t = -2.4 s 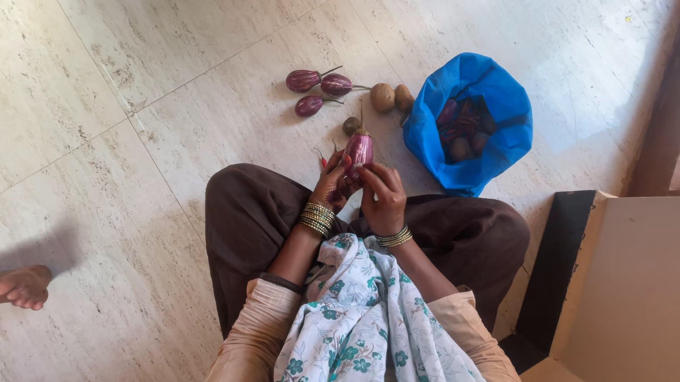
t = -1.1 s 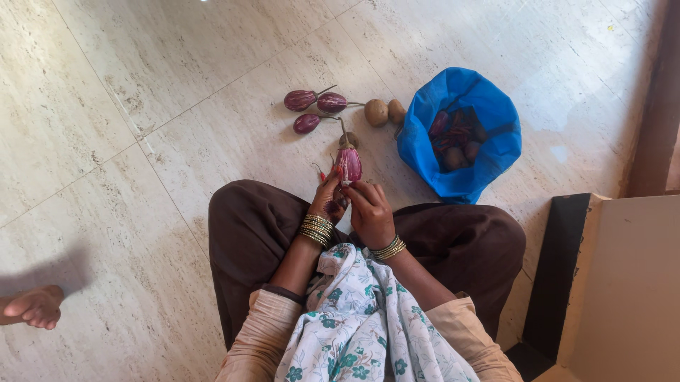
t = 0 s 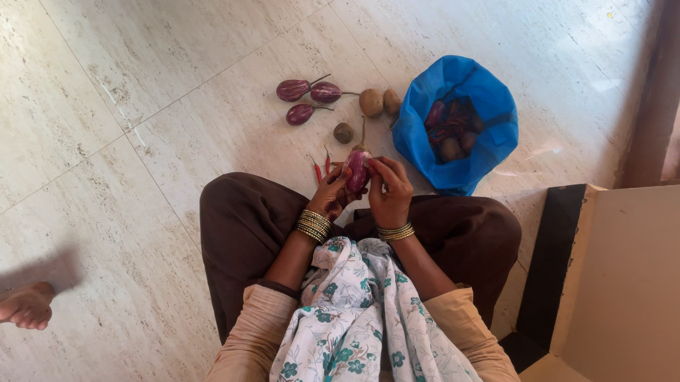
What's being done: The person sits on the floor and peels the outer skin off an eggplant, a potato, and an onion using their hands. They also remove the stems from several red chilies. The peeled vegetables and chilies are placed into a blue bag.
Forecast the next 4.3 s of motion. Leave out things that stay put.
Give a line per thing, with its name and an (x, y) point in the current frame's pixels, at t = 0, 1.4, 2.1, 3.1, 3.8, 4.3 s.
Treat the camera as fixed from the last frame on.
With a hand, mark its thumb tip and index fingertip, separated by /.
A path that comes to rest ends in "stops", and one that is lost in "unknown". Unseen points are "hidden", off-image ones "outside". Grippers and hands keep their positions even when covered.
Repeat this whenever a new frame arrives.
striped purple eggplant: (357, 169) (348, 163) (358, 169) (346, 162) (341, 158) (356, 173)
small white wipe: (365, 156) hidden hidden hidden (341, 175) hidden
left hand: (347, 169)/(357, 164) (341, 168)/(347, 162) (353, 176)/(353, 161) (334, 161)/(343, 155) (334, 159)/(339, 151) (353, 175)/(353, 160)
right hand: (376, 169)/(372, 160) (364, 180)/(357, 169) (377, 169)/(372, 157) (361, 183)/(355, 173) (350, 191)/(342, 180) (374, 173)/(369, 162)

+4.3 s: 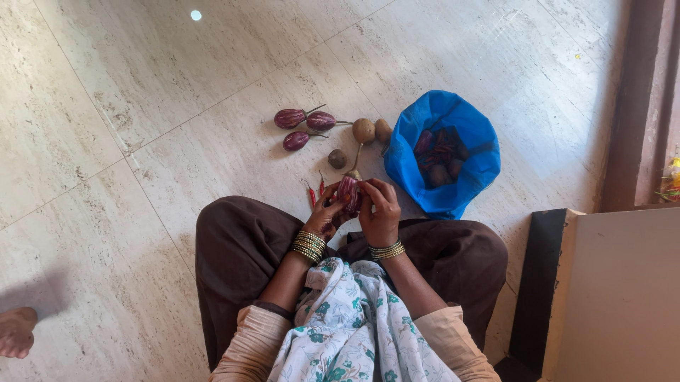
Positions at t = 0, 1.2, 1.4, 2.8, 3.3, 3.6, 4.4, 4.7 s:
striped purple eggplant: (350, 194) (339, 184) (345, 190) (335, 196) (336, 193) (347, 198) (347, 197) (340, 195)
left hand: (346, 197)/(346, 183) (334, 184)/(344, 183) (337, 186)/(347, 185) (326, 181)/(336, 179) (323, 181)/(336, 179) (340, 191)/(349, 180) stops
right hand: (367, 194)/(362, 184) (353, 206)/(345, 194) (365, 193)/(361, 183) (350, 203)/(344, 194) (351, 206)/(343, 195) (364, 197)/(357, 185) (361, 200)/(355, 189) (356, 202)/(350, 192)

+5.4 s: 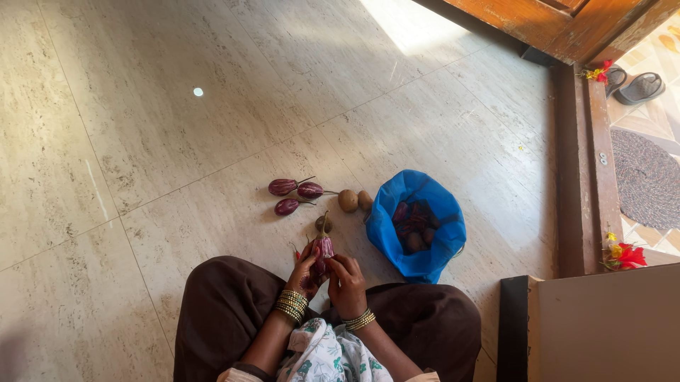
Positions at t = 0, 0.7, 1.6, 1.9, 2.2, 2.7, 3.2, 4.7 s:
striped purple eggplant: (322, 255) (330, 253) (329, 251) (331, 249) (332, 251) (336, 255) (325, 241) (329, 245)
left hand: (317, 248)/(320, 238) (323, 249)/(328, 237) (324, 250)/(325, 237) (326, 253)/(329, 239) (327, 255)/(329, 239) (329, 258)/(330, 248) (315, 244)/(320, 240) (321, 248)/(324, 241)
right hand: (334, 269)/(328, 259) (343, 263)/(337, 253) (342, 260)/(336, 251) (348, 256)/(343, 247) (350, 253)/(345, 246) (353, 250)/(349, 240) (338, 264)/(332, 254) (344, 261)/(337, 251)

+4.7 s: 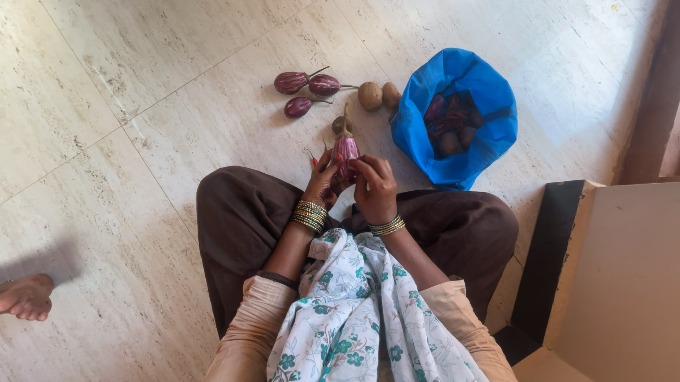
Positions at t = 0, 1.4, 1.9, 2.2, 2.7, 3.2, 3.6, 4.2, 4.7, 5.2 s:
striped purple eggplant: (345, 154) (350, 165) (344, 160) (346, 168) (348, 167) (345, 161) (338, 159) (338, 162) (341, 163) (352, 160)
small white wipe: hidden hidden (345, 161) (356, 153) (360, 153) (351, 160) (339, 166) hidden hidden hidden
left hand: (338, 157)/(342, 149) (340, 156)/(351, 150) (332, 152)/(342, 150) (334, 154)/(349, 154) (340, 159)/(351, 151) (339, 157)/(347, 149) (325, 150)/(339, 150) (319, 149)/(341, 149) (330, 152)/(343, 150) (345, 160)/(351, 154)
right hand: (362, 172)/(353, 162) (368, 163)/(363, 153) (356, 174)/(347, 163) (364, 166)/(357, 156) (368, 162)/(363, 152) (361, 165)/(355, 157) (348, 181)/(339, 169) (352, 181)/(345, 173) (358, 173)/(349, 162) (373, 160)/(370, 151)

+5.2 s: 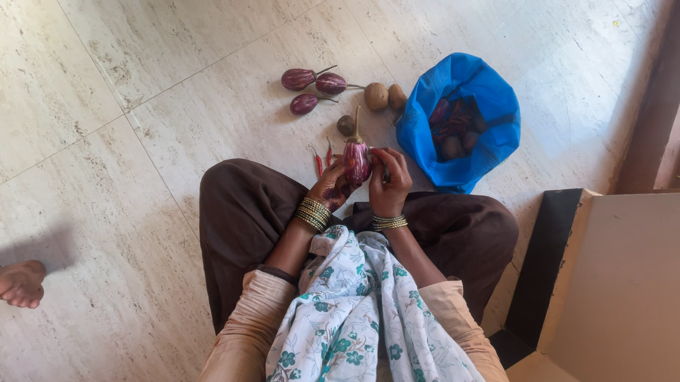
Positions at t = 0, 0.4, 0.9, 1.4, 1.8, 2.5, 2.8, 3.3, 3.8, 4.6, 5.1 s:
striped purple eggplant: (356, 160) (339, 151) (303, 88) (301, 86) (310, 106) stops
small white wipe: hidden (365, 174) (341, 152) (335, 143) (487, 169) hidden hidden hidden hidden hidden hidden
left hand: (349, 160)/(355, 155) (339, 152)/(338, 151) (319, 97)/(293, 86) (314, 103)/(288, 74) (257, 129)/(226, 108) (240, 204)/(262, 199) (263, 214)/(279, 207) outside/(174, 367) (344, 309)/(348, 260) (379, 269)/(381, 254) (400, 258)/(397, 244)
right hand: (378, 161)/(376, 152) (357, 173)/(358, 166) (338, 155)/(336, 144) (335, 148)/(332, 136) (490, 188)/(496, 171) (468, 242)/(482, 228) (465, 242)/(487, 226) (459, 246)/(472, 227) (390, 266)/(379, 246) (397, 258)/(386, 244) (459, 255)/(460, 242)

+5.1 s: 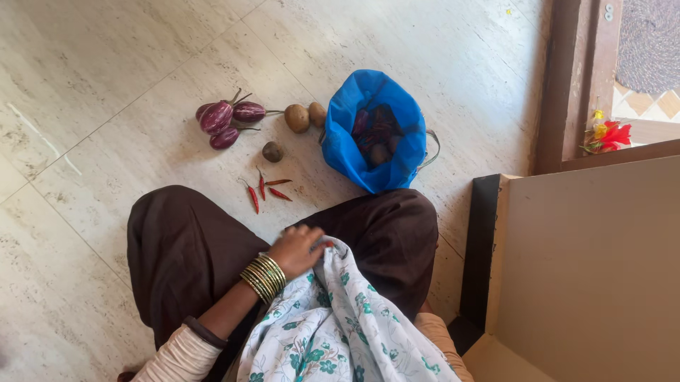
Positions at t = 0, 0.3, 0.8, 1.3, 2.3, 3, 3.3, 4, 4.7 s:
small white wipe: hidden hidden hidden (378, 151) hidden (311, 191) (308, 194) stops
left hand: (322, 250)/(319, 238) (342, 255)/(337, 242) (384, 155)/(381, 149) (378, 139)/(376, 136) (308, 203)/(310, 189) (310, 202)/(315, 185) stops
right hand: (388, 238)/(387, 226) (402, 238)/(401, 225) (418, 179)/(424, 164) (381, 164)/(382, 150) (313, 202)/(306, 191) (321, 197)/(313, 186) (320, 199)/(311, 189) (320, 201)/(312, 190) (318, 204)/(309, 195)

